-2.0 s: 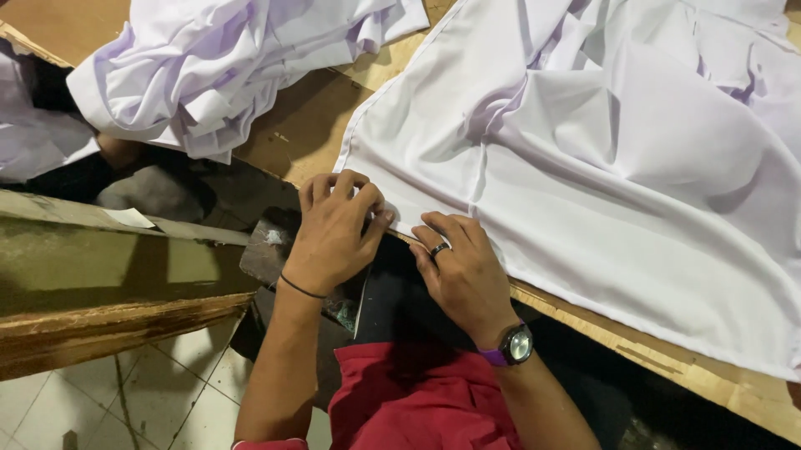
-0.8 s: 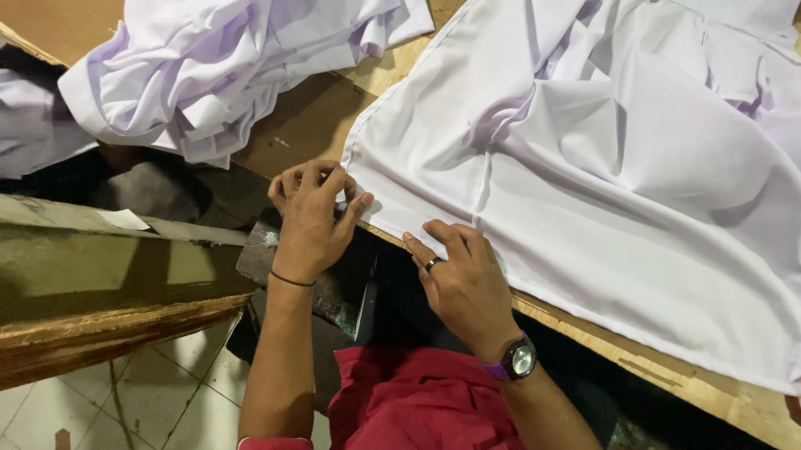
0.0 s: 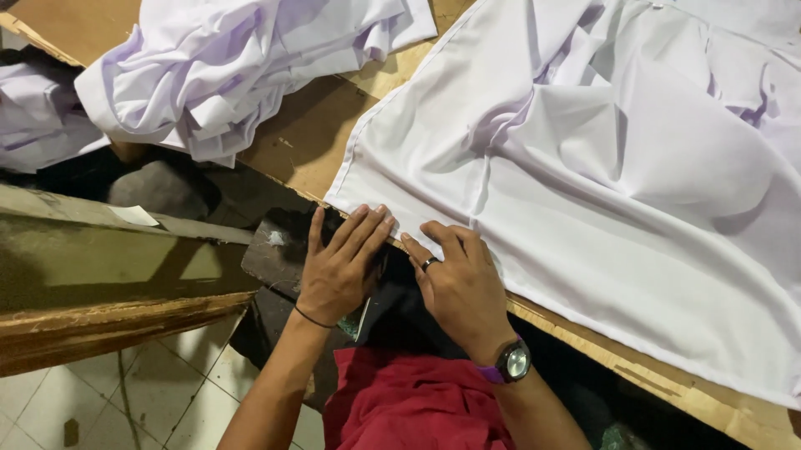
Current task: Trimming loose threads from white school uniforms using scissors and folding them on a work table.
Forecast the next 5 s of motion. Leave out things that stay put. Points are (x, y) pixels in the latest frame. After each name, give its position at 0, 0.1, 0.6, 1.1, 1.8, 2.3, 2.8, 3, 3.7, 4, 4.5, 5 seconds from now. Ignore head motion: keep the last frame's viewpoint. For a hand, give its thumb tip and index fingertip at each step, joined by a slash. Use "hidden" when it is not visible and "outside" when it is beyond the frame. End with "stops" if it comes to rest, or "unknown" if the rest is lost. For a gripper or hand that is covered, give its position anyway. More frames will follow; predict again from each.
white uniform shirt: (603, 183) (603, 183) (603, 183) (603, 183) (603, 183) (615, 150) (605, 161) (600, 182) (614, 183) (611, 189) (602, 185) (599, 181)
red-handled scissors: hidden hidden hidden outside outside outside outside outside outside outside outside (679, 25)
left hand: (382, 253)/(395, 217) (375, 248)/(388, 213) (351, 251)/(373, 203) (353, 252)/(370, 206) (552, 104)/(586, 50) (522, 74)/(531, 21) (604, 243)/(641, 194) (592, 301)/(634, 257) (536, 50)/(568, 24) (567, 128)/(573, 106) (583, 1)/outside (552, 33)/(557, 5)
right hand: (411, 258)/(408, 239) (412, 258)/(408, 239) (414, 256)/(413, 240) (444, 291)/(439, 268) (696, 280)/(774, 242) (761, 276)/(798, 242) outside outside unknown

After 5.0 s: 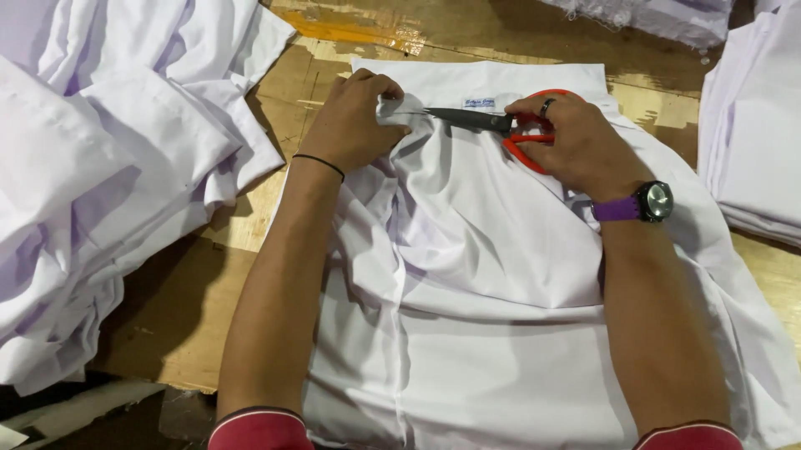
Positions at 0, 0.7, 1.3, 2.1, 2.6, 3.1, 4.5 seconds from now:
red-handled scissors: (507, 125) (578, 68) (573, 74) (570, 75) stops
left hand: (402, 130)/(398, 102) (436, 100)/(435, 68) (438, 129)/(428, 84) (382, 93)/(363, 45) (358, 76)/(358, 32) (350, 76)/(357, 30) (402, 95)/(407, 70)
right hand: (521, 143)/(510, 112) (569, 91)/(582, 61) (567, 100)/(582, 72) (562, 102)/(580, 73) (565, 103)/(580, 73) (565, 103)/(580, 73) (558, 101)/(571, 72)

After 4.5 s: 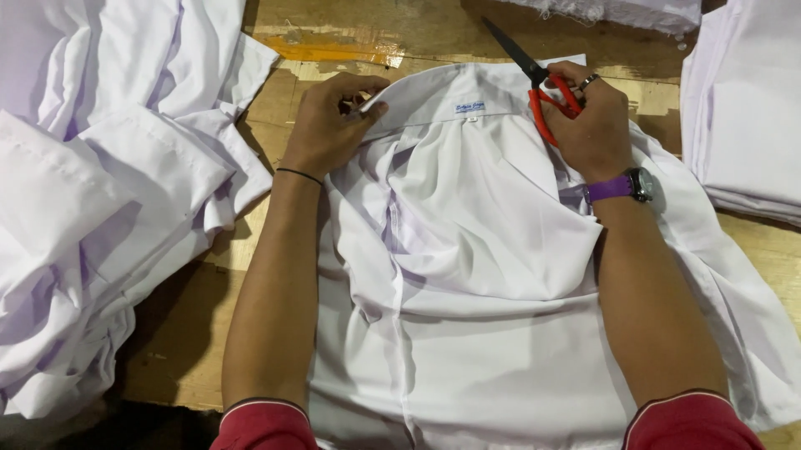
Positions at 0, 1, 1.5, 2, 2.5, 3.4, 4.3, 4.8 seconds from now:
white uniform shirt: (494, 260) (497, 262) (498, 262) (498, 263) (498, 263) (497, 263) (518, 283) (506, 285)
red-handled scissors: (539, 80) (472, 121) (474, 118) (476, 116) (475, 118) (478, 115) outside (730, 364)
left hand: (385, 109)/(388, 85) (400, 102)/(403, 95) (400, 103)/(404, 96) (401, 104)/(404, 99) (401, 104)/(403, 98) (399, 103)/(402, 97) (462, 235)/(473, 155) (384, 318)/(352, 247)
right hand: (537, 101)/(547, 72) (478, 141)/(478, 105) (480, 139)/(479, 104) (479, 137)/(483, 102) (480, 140)/(480, 104) (482, 137)/(483, 102) outside (720, 390)/(744, 351)

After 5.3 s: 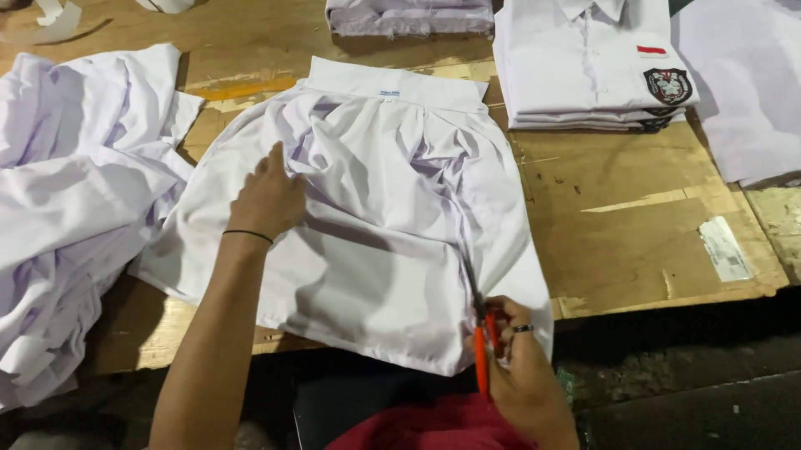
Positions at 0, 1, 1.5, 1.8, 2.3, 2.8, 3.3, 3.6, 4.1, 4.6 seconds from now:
white uniform shirt: (369, 212) (372, 186) (346, 161) (346, 178) (349, 193) (355, 188) (355, 189) (353, 188) (352, 185) (354, 197)
red-handled scissors: (481, 319) (567, 245) (501, 142) (485, 170) (467, 143) (482, 159) (503, 222) (495, 210) (485, 190) (464, 197)
left hand: (297, 175)/(278, 147) (349, 71)/(349, 56) (398, 155)/(400, 120) (383, 230)/(374, 166) (390, 211)/(398, 209) (396, 212)/(401, 202) (394, 195)/(395, 193) (385, 185)/(388, 183) (386, 233)/(403, 212) (369, 195)/(367, 199)
right hand: (472, 339)/(485, 300) (548, 265)/(569, 248) (479, 167)/(501, 135) (478, 189)/(490, 162) (454, 176)/(464, 131) (487, 185)/(485, 141) (522, 234)/(506, 201) (506, 224)/(505, 201) (493, 209)/(489, 177) (473, 215)/(466, 183)

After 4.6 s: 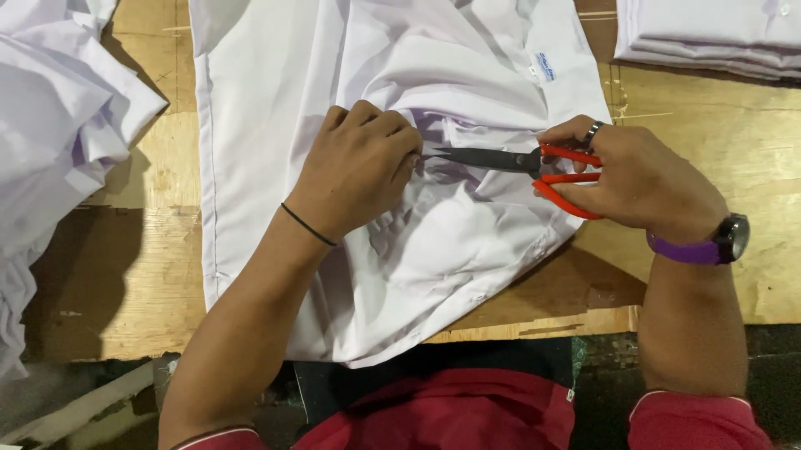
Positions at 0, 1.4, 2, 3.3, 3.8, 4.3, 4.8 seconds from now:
white uniform shirt: (388, 156) (395, 160) (392, 160) (376, 170) (369, 180) (406, 157) (431, 106)
red-handled scissors: (538, 164) (540, 146) (534, 147) (522, 111) (533, 122) (539, 139) (549, 140)
left hand: (407, 150)/(403, 156) (401, 173)/(396, 168) (394, 156)/(392, 156) (288, 283)/(279, 247) (221, 334)/(190, 289) (175, 347)/(121, 314) (186, 342)/(183, 296)
right hand: (547, 193)/(543, 143) (545, 177)/(548, 119) (537, 176)/(539, 118) (521, 130)/(535, 90) (528, 139)/(549, 117) (539, 154)/(555, 117) (544, 154)/(560, 121)

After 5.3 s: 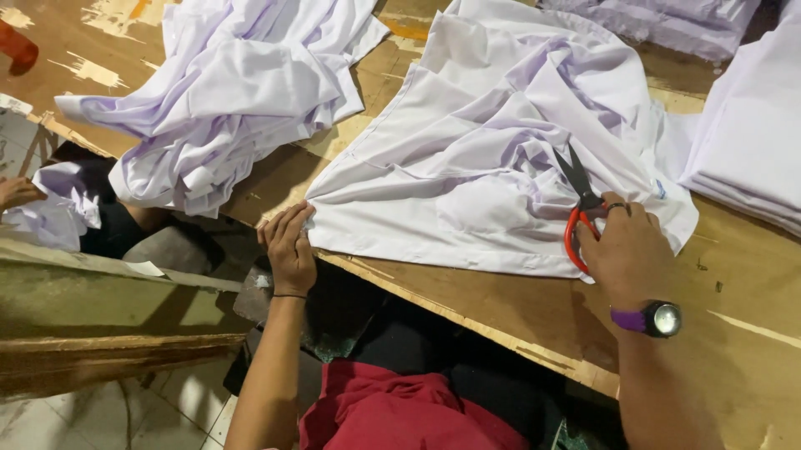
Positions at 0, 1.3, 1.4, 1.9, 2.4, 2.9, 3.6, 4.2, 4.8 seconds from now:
white uniform shirt: (513, 156) (497, 146) (494, 147) (483, 128) (471, 142) (450, 142) (486, 175) (509, 148) (501, 142)
red-handled scissors: (588, 204) (671, 170) (673, 168) (734, 305) (707, 308) (708, 301) stops
left hand: (300, 235)/(313, 209) (297, 234)/(308, 210) (296, 233)/(307, 210) (312, 208)/(316, 183) (374, 207)/(378, 174) (328, 180)/(320, 149) (417, 105)/(401, 82) (492, 63)/(508, 24) (450, 242)/(450, 218)
right hand: (585, 224)/(604, 206) (633, 185)/(684, 164) (641, 182)/(689, 162) (719, 320)/(772, 312) (689, 325)/(729, 319) (533, 259)/(545, 233) (466, 334)/(482, 310) (408, 288)/(414, 260) (488, 275)/(499, 245)

